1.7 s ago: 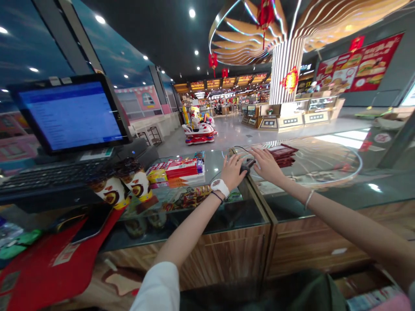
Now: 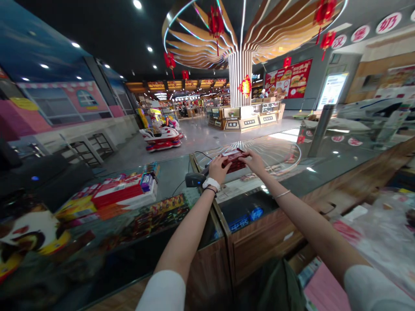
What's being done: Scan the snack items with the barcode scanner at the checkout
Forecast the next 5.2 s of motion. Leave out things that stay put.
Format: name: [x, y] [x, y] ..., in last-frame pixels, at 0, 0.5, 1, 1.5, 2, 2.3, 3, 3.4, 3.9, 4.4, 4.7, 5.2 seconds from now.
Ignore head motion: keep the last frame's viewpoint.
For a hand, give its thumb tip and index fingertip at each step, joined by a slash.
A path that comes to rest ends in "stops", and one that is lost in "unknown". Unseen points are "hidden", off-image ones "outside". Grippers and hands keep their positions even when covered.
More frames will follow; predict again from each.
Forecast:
dark red snack packet: [234, 155] [201, 157] [157, 171] [174, 174] [174, 177] [173, 179] [173, 179] [171, 176] [169, 176] [169, 176] [167, 176] [163, 176]
black handheld barcode scanner: [195, 180] [195, 180] [195, 180] [195, 180] [195, 180] [195, 180] [195, 180] [195, 180] [191, 188] [190, 161] [178, 174] [178, 177]
left hand: [230, 163]/[228, 158] [202, 166]/[203, 161] [157, 178]/[163, 173] [172, 184]/[176, 176] [179, 189]/[165, 167] [179, 192]/[167, 167] [175, 190]/[173, 175] [171, 190]/[170, 176] [169, 189]/[167, 176] [169, 189]/[166, 177] [166, 188]/[164, 176] [165, 189]/[162, 176]
right hand: [238, 157]/[242, 156] [208, 160]/[212, 159] [172, 172]/[177, 167] [185, 172]/[187, 169] [183, 176]/[188, 165] [182, 178]/[187, 167] [184, 172]/[187, 165] [212, 175]/[198, 169] [212, 180]/[199, 177] [201, 166]/[202, 159] [195, 176]/[196, 172] [191, 182]/[193, 175]

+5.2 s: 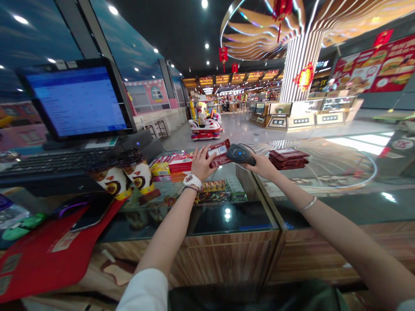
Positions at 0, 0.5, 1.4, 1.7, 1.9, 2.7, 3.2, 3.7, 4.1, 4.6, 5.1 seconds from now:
dark red snack packet: [218, 154] [218, 154] [221, 154] [221, 154] [226, 156] [186, 195] [173, 202] [168, 191] stops
black handheld barcode scanner: [241, 155] [241, 154] [250, 164] [252, 169] stops
left hand: [217, 166]/[217, 154] [218, 165]/[217, 154] [218, 165]/[217, 154] [218, 166]/[218, 155] [222, 168]/[223, 156] [185, 210]/[182, 193] [172, 213]/[172, 201] [171, 210]/[169, 199] [169, 208]/[167, 197] [184, 201]/[184, 188] [237, 183]/[236, 171]
right hand: [243, 164]/[244, 159] [242, 164]/[242, 157] [259, 166]/[248, 160] [261, 170]/[249, 166] [261, 166]/[248, 159] [205, 208]/[195, 193] [184, 223]/[178, 210] [172, 220]/[174, 202] [169, 219]/[173, 201] [187, 206]/[182, 189] [248, 178]/[240, 165]

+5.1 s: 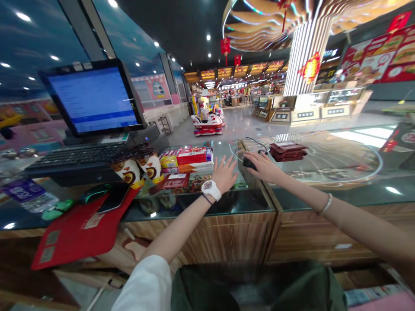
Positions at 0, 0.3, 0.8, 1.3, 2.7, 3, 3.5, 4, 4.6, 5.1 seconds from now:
dark red snack packet: [288, 147] [288, 147] [288, 147] [284, 143] [244, 149] [232, 153] [236, 154] [236, 154] [232, 150] [229, 149]
left hand: [238, 172]/[238, 162] [264, 166]/[265, 155] [285, 152]/[284, 141] [283, 150]/[277, 143] [242, 158]/[238, 146] [233, 163]/[231, 147] [232, 164]/[232, 152] [233, 164]/[235, 152] [229, 160]/[229, 149] [226, 160]/[227, 149]
right hand: [249, 169]/[241, 156] [276, 160]/[271, 147] [292, 150]/[293, 135] [288, 151]/[289, 143] [250, 152]/[248, 157] [238, 156]/[238, 162] [242, 164]/[239, 152] [245, 163]/[240, 152] [265, 150]/[256, 138] [262, 162]/[250, 157]

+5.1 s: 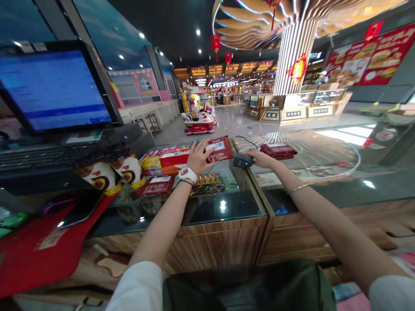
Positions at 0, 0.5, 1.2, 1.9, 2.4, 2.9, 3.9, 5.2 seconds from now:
dark red snack packet: [219, 149] [216, 148] [214, 149] [214, 151] [214, 151] [215, 150] [216, 151] [160, 189]
black handheld barcode scanner: [243, 161] [244, 148] [239, 148] [237, 149] [237, 149] [238, 152] [242, 163] [241, 166]
left hand: [214, 161]/[215, 149] [213, 159]/[213, 149] [213, 160]/[213, 150] [211, 162]/[212, 153] [212, 162]/[212, 152] [211, 161]/[212, 151] [213, 162]/[213, 152] [159, 204]/[158, 190]
right hand: [253, 162]/[240, 157] [248, 156]/[242, 148] [241, 158]/[238, 150] [238, 160]/[237, 153] [239, 159]/[237, 153] [243, 162]/[236, 151] [252, 161]/[240, 157] [176, 200]/[167, 196]

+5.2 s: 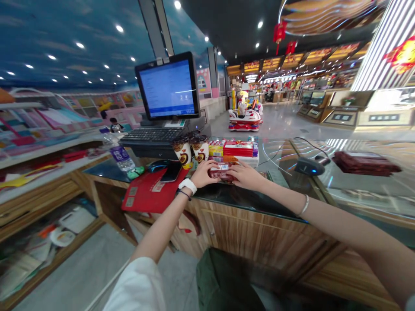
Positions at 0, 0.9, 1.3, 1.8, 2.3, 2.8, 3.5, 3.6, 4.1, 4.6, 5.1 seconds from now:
dark red snack packet: [366, 160] [366, 160] [366, 160] [366, 160] [366, 160] [366, 160] [366, 160] [366, 160] [366, 160] [366, 160] [365, 152]
left hand: [219, 180]/[219, 170] [216, 187]/[218, 179] [216, 184]/[220, 179] [214, 182]/[216, 174] [218, 182]/[217, 168] [219, 181]/[216, 166] [286, 180]/[287, 166] [299, 180]/[301, 165] [351, 176]/[359, 163] [358, 163]/[361, 146] [352, 161]/[354, 152]
right hand: [233, 182]/[226, 176] [228, 179]/[226, 177] [232, 176]/[229, 177] [231, 179]/[228, 175] [231, 180]/[225, 171] [229, 185]/[225, 168] [303, 175]/[293, 162] [319, 174]/[310, 162] [367, 179]/[369, 159] [365, 167]/[375, 148] [375, 168]/[377, 150]

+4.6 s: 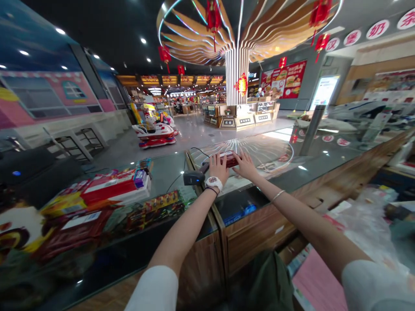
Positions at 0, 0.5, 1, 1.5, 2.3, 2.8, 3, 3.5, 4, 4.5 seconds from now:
dark red snack packet: [228, 158] [228, 159] [230, 159] [227, 160] [179, 171] [168, 174] [169, 175] [173, 177] [167, 174] [164, 173]
left hand: [228, 168]/[226, 155] [225, 167]/[225, 160] [224, 164]/[227, 160] [222, 165]/[226, 160] [179, 185]/[176, 176] [169, 189]/[165, 182] [166, 188]/[166, 182] [171, 188]/[167, 186] [165, 186]/[161, 186] [161, 185]/[158, 185]
right hand: [234, 168]/[234, 153] [238, 167]/[235, 154] [238, 162]/[234, 155] [234, 161]/[231, 159] [186, 177]/[188, 181] [179, 184]/[177, 185] [182, 186]/[173, 176] [187, 184]/[177, 171] [204, 167]/[192, 158] [208, 178]/[196, 178]

